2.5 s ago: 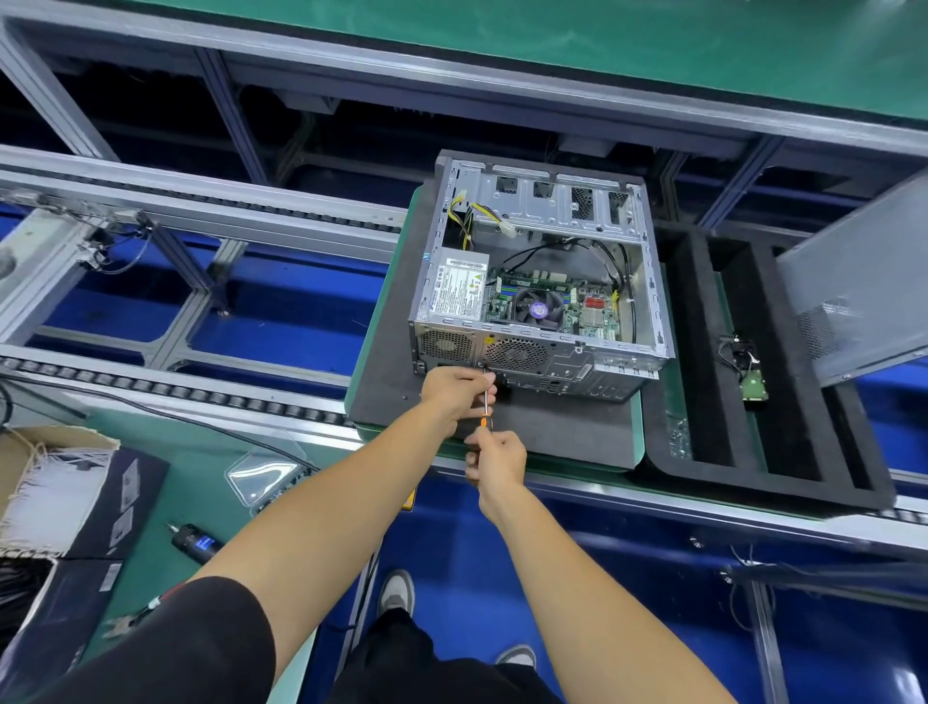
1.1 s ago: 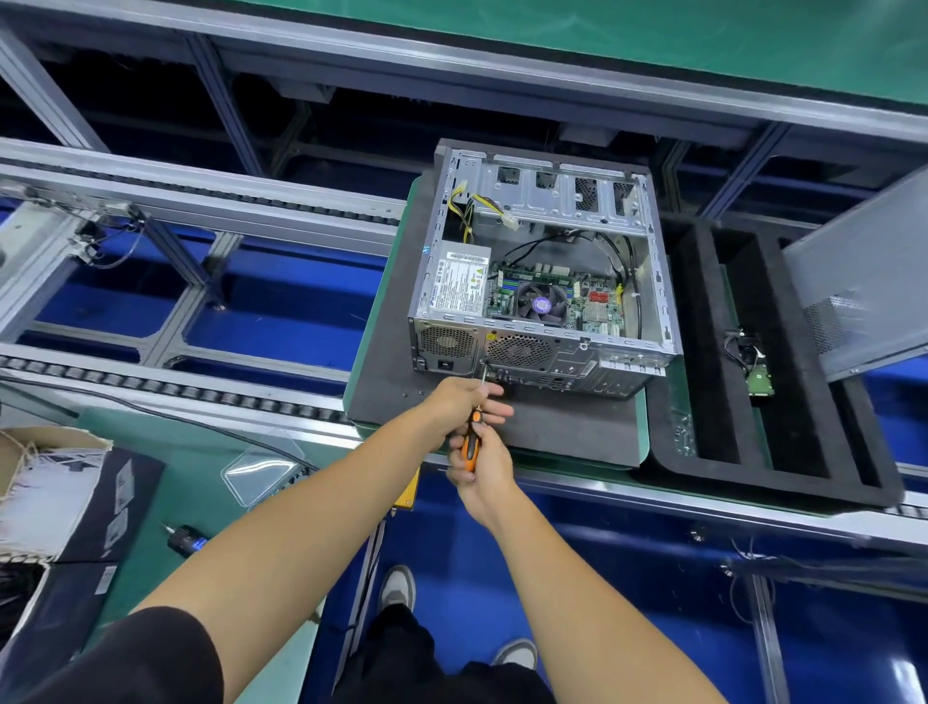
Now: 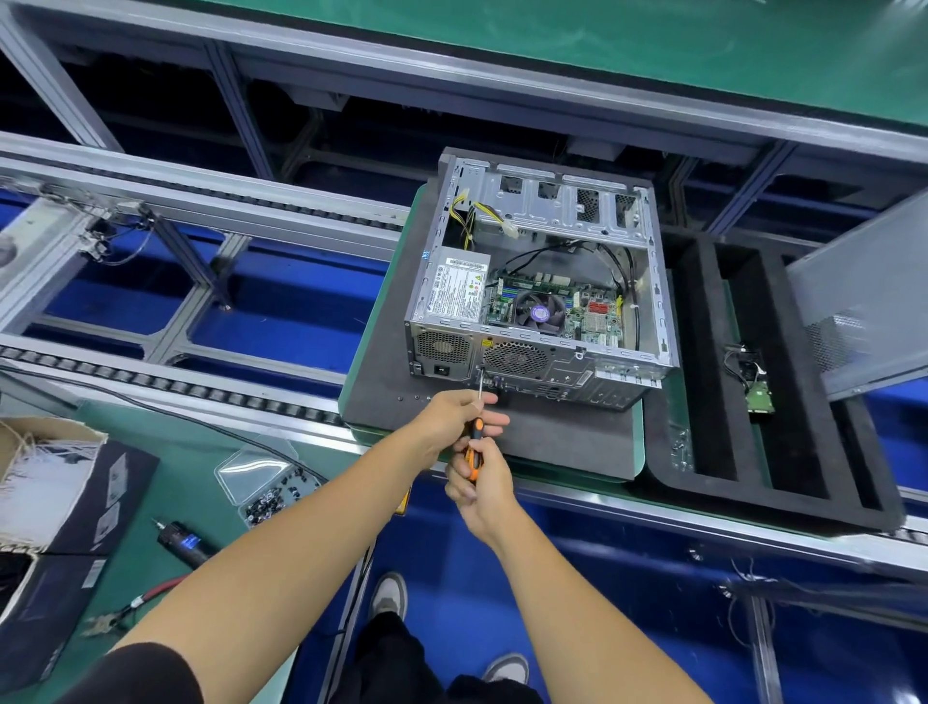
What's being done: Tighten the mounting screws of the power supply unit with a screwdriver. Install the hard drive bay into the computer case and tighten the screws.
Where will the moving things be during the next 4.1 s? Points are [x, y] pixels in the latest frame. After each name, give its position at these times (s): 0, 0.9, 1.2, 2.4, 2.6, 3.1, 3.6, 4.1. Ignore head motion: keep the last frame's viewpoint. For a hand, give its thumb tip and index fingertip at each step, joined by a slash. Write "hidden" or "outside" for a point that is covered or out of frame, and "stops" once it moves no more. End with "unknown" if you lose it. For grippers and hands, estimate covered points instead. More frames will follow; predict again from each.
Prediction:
orange-handled screwdriver: [477, 427] [474, 429] [475, 430] [646, 437] [724, 423] [718, 395] [723, 389] [731, 389]
left hand: [475, 402]/[493, 402] [491, 403]/[491, 408] [489, 416]/[483, 401] [628, 442]/[633, 432] [673, 437]/[680, 431] [672, 413]/[675, 415] [671, 430]/[686, 407] [680, 409]/[680, 410]
right hand: [467, 447]/[458, 453] [472, 450]/[464, 458] [467, 454]/[467, 461] [644, 454]/[646, 461] [724, 441]/[720, 449] [725, 410]/[722, 407] [727, 409]/[725, 398] [734, 407]/[732, 398]

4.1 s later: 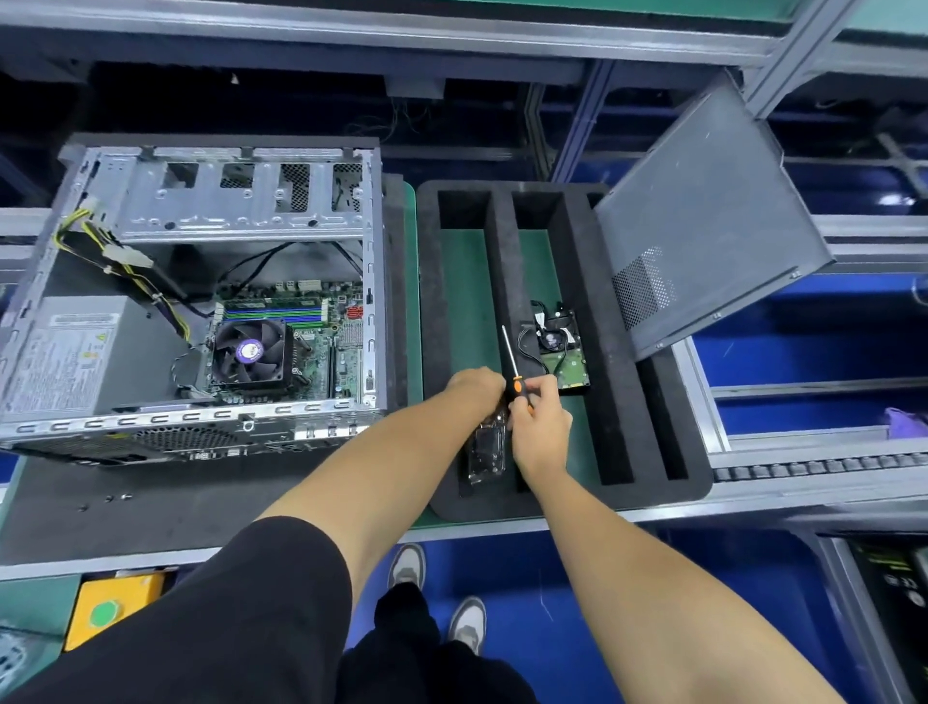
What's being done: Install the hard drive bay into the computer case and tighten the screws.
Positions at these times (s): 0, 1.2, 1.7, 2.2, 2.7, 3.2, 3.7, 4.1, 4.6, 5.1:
orange-handled screwdriver: [518, 383] [488, 391] [427, 472] [389, 480] stops
small clear plastic screw box: [487, 447] [483, 469] [336, 518] [301, 500] [259, 514] [296, 508] [317, 505] [317, 501] [302, 501] [307, 498]
left hand: [483, 409]/[489, 407] [440, 436]/[433, 425] [295, 500]/[292, 493] [312, 519]/[276, 475] [175, 506]/[171, 517] [274, 504]/[283, 493] [322, 494]/[331, 481] [314, 488]/[320, 482] [296, 490]/[283, 482] [273, 466]/[303, 463]
right hand: [524, 404]/[519, 395] [491, 405]/[491, 434] [418, 490]/[405, 501] [375, 485]/[352, 490] stops

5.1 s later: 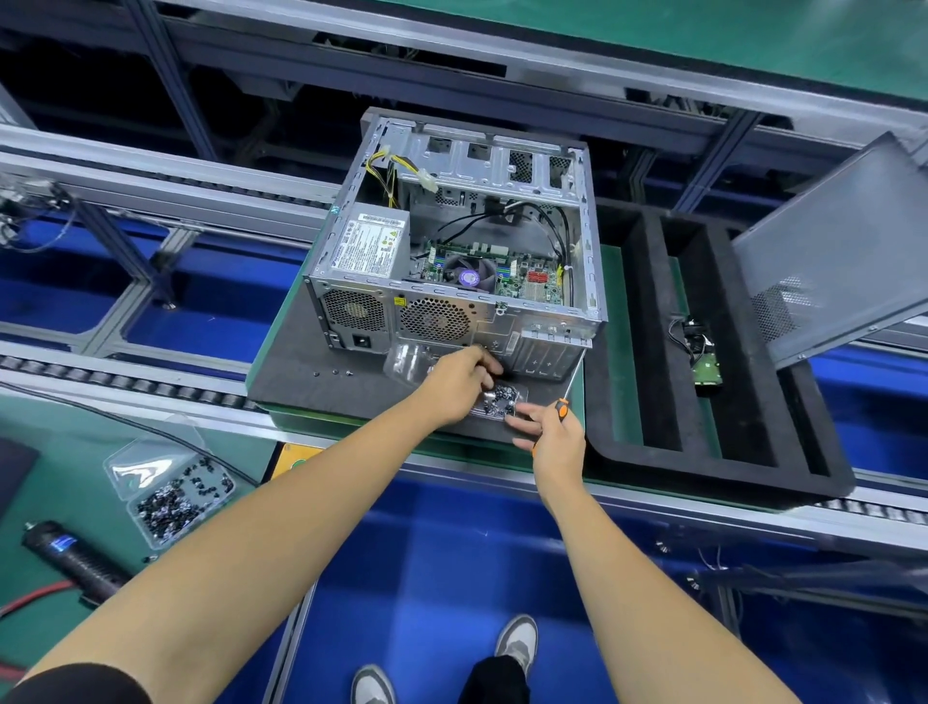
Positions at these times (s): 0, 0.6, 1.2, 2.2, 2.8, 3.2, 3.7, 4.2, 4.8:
left hand: [471, 371]/[492, 376] [509, 398]/[514, 391] [507, 398]/[506, 392] [494, 374]/[496, 393] [501, 396]/[495, 394] [497, 388]/[492, 390] [497, 389]/[489, 388] [495, 394]/[492, 386] [501, 396]/[502, 390]

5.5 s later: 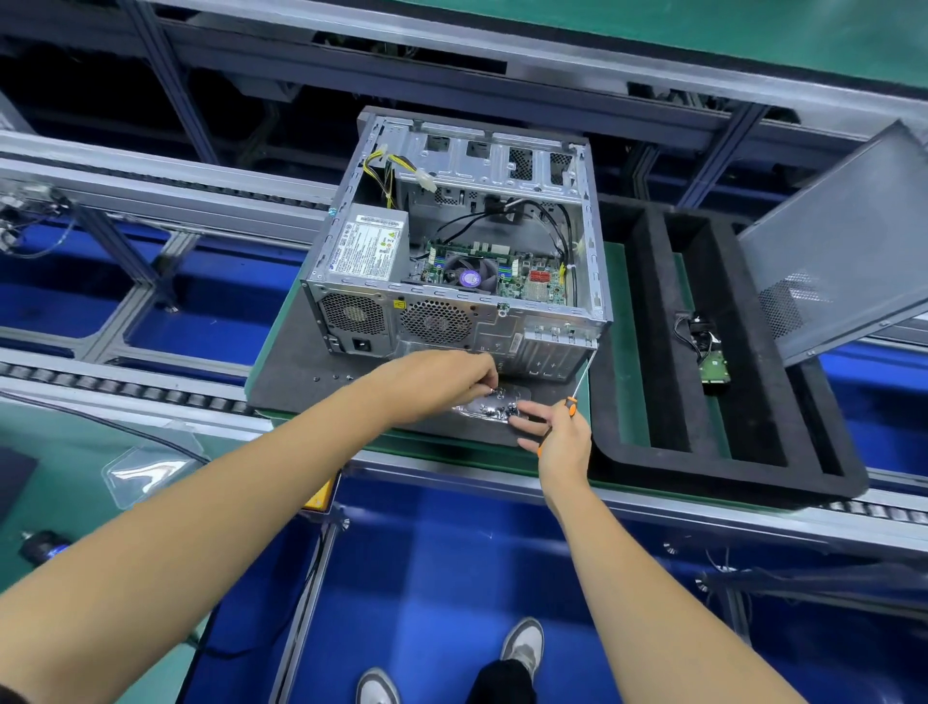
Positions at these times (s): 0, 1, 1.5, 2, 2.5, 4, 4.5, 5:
orange-handled screwdriver: [571, 402] [571, 402] [571, 401] [571, 401] [576, 409] [377, 395] [388, 377] [381, 368]
small clear plastic screw box: [492, 406] [490, 402] [485, 401] [490, 403] [472, 401] stops
left hand: [486, 387]/[484, 381] [466, 389]/[466, 385] [448, 390]/[449, 381] [472, 414]/[463, 414] [393, 384]/[384, 383] [353, 323]/[368, 333] [396, 304]/[402, 320] [389, 301]/[391, 312]
right hand: [560, 408]/[529, 407] [559, 407]/[532, 406] [557, 407]/[530, 406] [556, 408]/[528, 406] [555, 419]/[536, 425] [369, 411]/[376, 424] [378, 401]/[373, 405] [369, 397]/[364, 393]

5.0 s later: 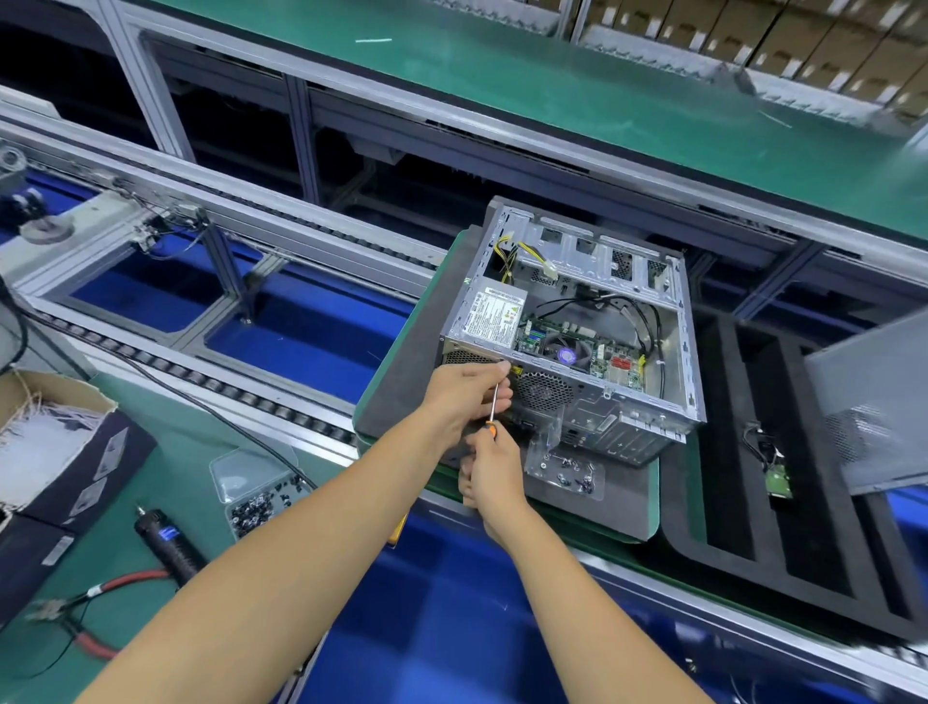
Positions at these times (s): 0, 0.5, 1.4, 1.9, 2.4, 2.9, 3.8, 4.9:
left hand: [508, 367]/[507, 376] [505, 363]/[507, 380] [502, 363]/[507, 377] [501, 373]/[506, 384] [508, 379]/[502, 387] [504, 361]/[492, 374] [469, 419]/[483, 445] [502, 408]/[482, 429]
right hand: [476, 448]/[475, 443] [482, 444]/[473, 446] [468, 439]/[463, 437] [479, 437]/[468, 435] [477, 437]/[461, 436] [471, 432]/[458, 436] [507, 324]/[533, 297] [496, 325]/[510, 312]

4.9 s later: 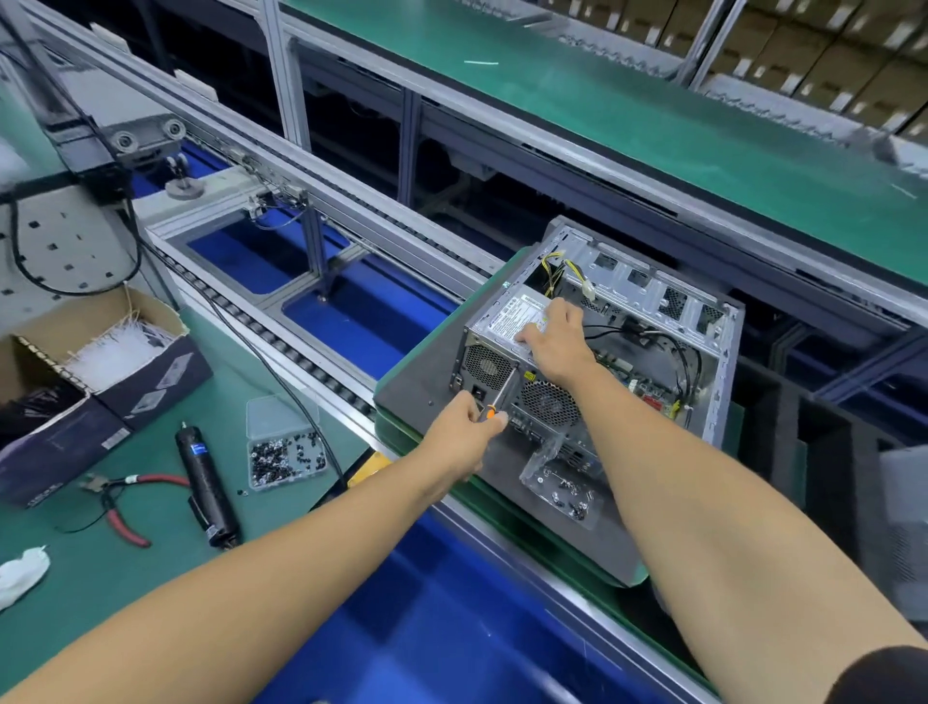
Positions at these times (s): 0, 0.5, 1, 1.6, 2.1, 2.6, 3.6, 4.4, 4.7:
orange-handled screwdriver: [492, 411] [490, 403] [484, 405] [490, 397] [492, 402] [491, 399] [491, 396] [481, 402] [486, 388]
left hand: [502, 407]/[478, 421] [493, 397]/[477, 428] [497, 402]/[472, 417] [484, 414]/[476, 410] [498, 404]/[489, 417] [483, 401]/[484, 417] [480, 401]/[481, 417] [493, 403]/[495, 400] [481, 402]/[480, 382]
right hand: [522, 332]/[540, 323] [519, 333]/[538, 320] [520, 334]/[537, 322] [521, 334]/[535, 322] [521, 333]/[540, 321] [521, 333]/[540, 319] [543, 327]/[553, 324] [503, 368]/[497, 369] [509, 366]/[499, 364]

